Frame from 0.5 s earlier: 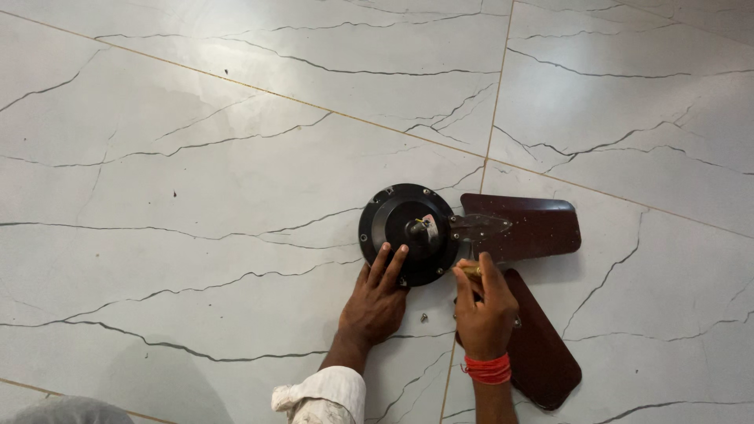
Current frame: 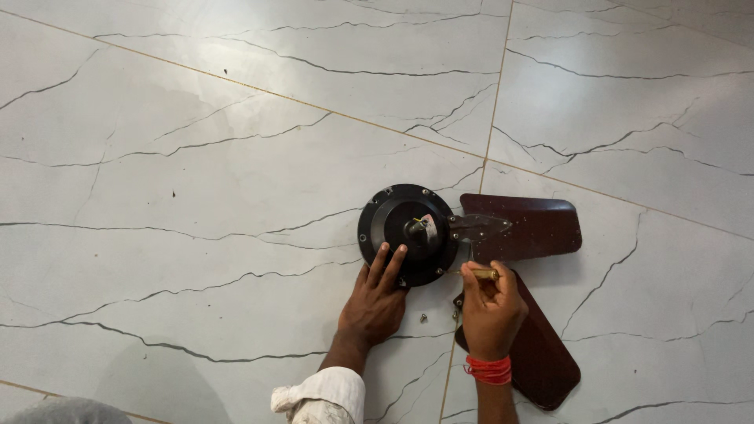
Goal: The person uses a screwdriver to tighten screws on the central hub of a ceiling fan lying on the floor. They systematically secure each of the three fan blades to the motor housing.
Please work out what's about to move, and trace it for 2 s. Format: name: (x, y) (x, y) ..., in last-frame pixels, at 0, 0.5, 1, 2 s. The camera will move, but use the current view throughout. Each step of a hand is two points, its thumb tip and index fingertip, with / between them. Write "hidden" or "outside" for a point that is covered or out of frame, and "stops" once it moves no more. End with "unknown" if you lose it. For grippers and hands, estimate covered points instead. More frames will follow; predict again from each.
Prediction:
right hand: (466, 269)/(484, 258) (457, 270)/(478, 261) (458, 275)/(472, 260) (459, 281)/(466, 263)

